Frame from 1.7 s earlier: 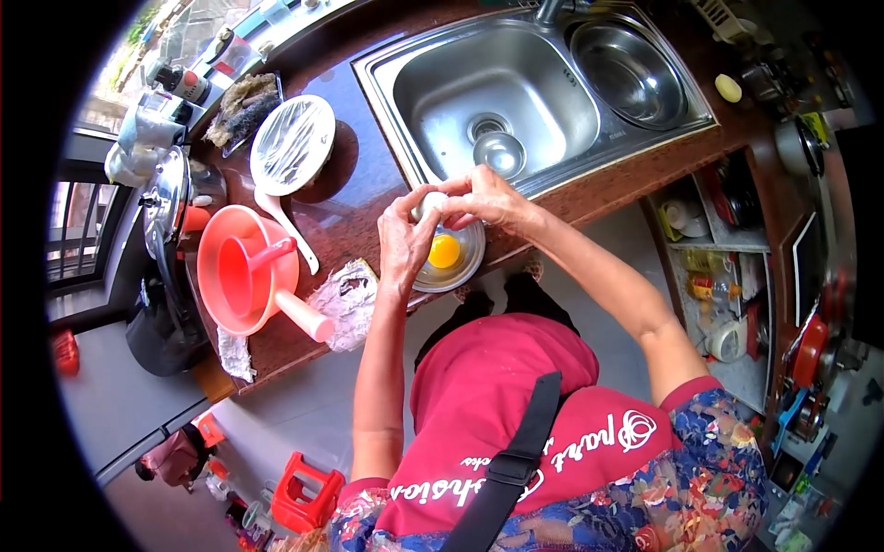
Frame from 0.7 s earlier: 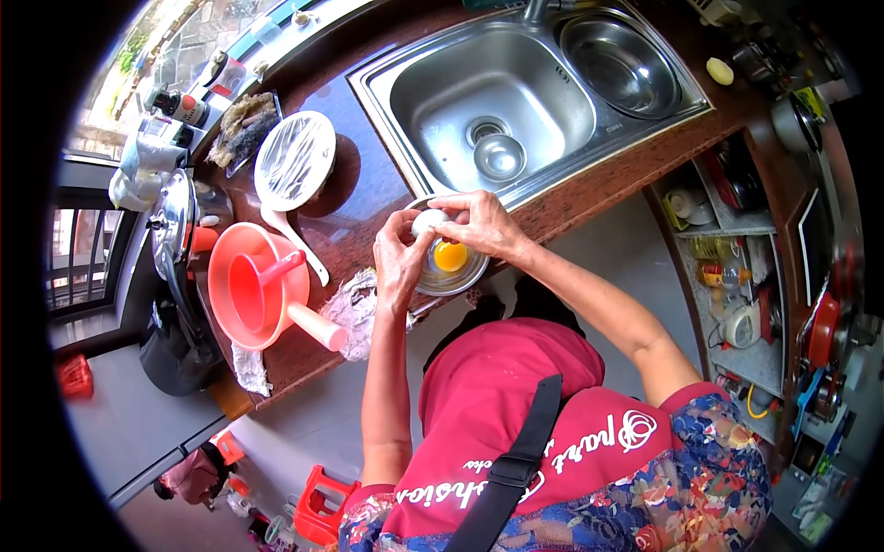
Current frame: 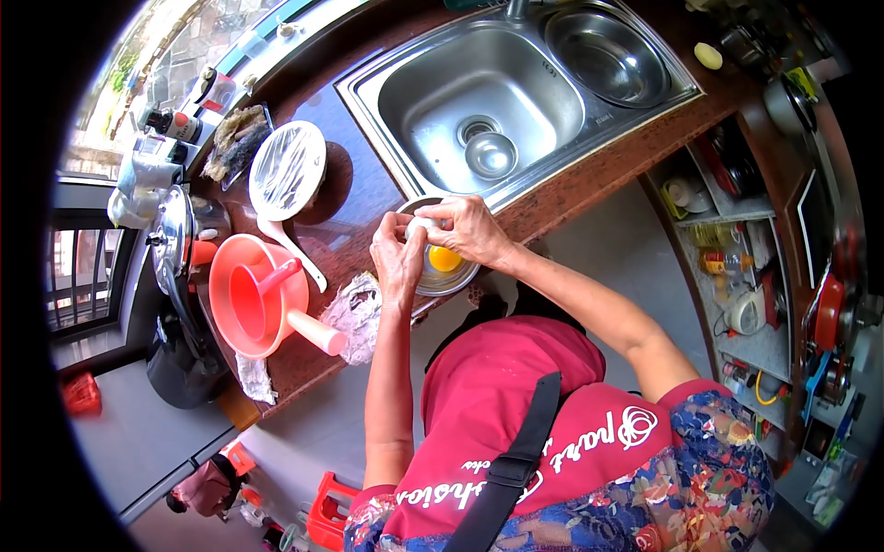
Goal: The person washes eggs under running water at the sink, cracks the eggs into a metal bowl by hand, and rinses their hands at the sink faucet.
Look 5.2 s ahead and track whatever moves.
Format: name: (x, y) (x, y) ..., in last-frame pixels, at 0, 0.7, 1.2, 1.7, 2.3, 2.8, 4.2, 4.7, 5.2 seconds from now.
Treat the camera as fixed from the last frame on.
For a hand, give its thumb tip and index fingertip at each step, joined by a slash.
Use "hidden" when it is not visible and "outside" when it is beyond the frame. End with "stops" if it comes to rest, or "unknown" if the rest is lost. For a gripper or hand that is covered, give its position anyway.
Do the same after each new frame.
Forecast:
white egg (shell): (421, 228) (430, 232) (425, 228) (420, 231) (379, 251) (374, 265) (412, 255) (416, 255) (423, 245)
left hand: (417, 228)/(412, 225) (430, 237)/(424, 228) (422, 230)/(418, 222) (418, 241)/(416, 221) (380, 273)/(372, 226) (379, 285)/(370, 242) (418, 270)/(406, 242) (421, 268)/(406, 240) (417, 259)/(406, 233)
right hand: (426, 231)/(418, 209) (434, 230)/(432, 217) (438, 229)/(428, 215) (449, 234)/(428, 220) (455, 248)/(415, 228) (454, 254)/(415, 234) (465, 249)/(442, 238) (453, 251)/(432, 232) (436, 253)/(425, 227)

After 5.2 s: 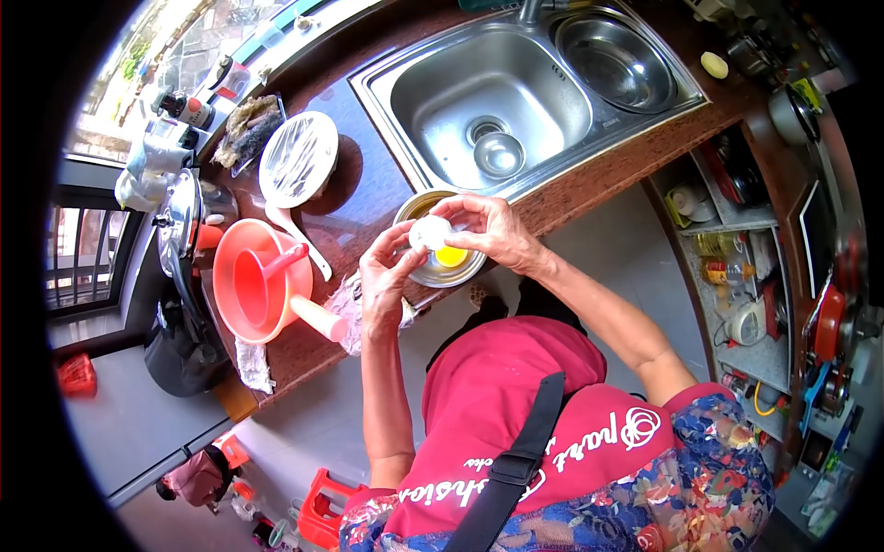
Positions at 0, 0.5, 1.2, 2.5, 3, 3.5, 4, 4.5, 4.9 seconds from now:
white egg (shell): (431, 233) (433, 230) (460, 235) hidden hidden hidden hidden hidden hidden
left hand: (425, 247)/(414, 222) (414, 233)/(404, 217) (387, 257)/(385, 249) (390, 270)/(387, 265) stops
right hand: (444, 240)/(434, 215) (436, 249)/(407, 218) (459, 244)/(450, 219) (616, 195)/(623, 193) (453, 227)/(455, 213) (446, 264)/(434, 255) (458, 254)/(444, 254) (446, 220)/(434, 215) (456, 213)/(449, 210)

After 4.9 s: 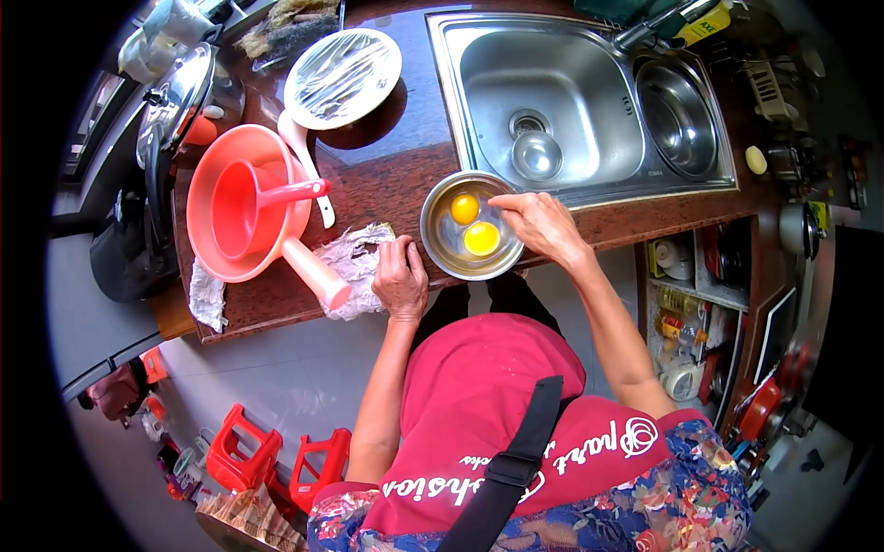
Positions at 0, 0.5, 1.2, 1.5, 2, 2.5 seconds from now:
left hand: (411, 245)/(408, 240) (411, 246)/(409, 240) (407, 235)/(410, 234) (440, 242)/(422, 219) (431, 241)/(416, 224) (413, 235)/(417, 224)
right hand: (508, 210)/(498, 201) (511, 241)/(503, 233) (556, 224)/(563, 180) (533, 221)/(527, 187) (666, 120)/(668, 104) (683, 42)/(694, 37)

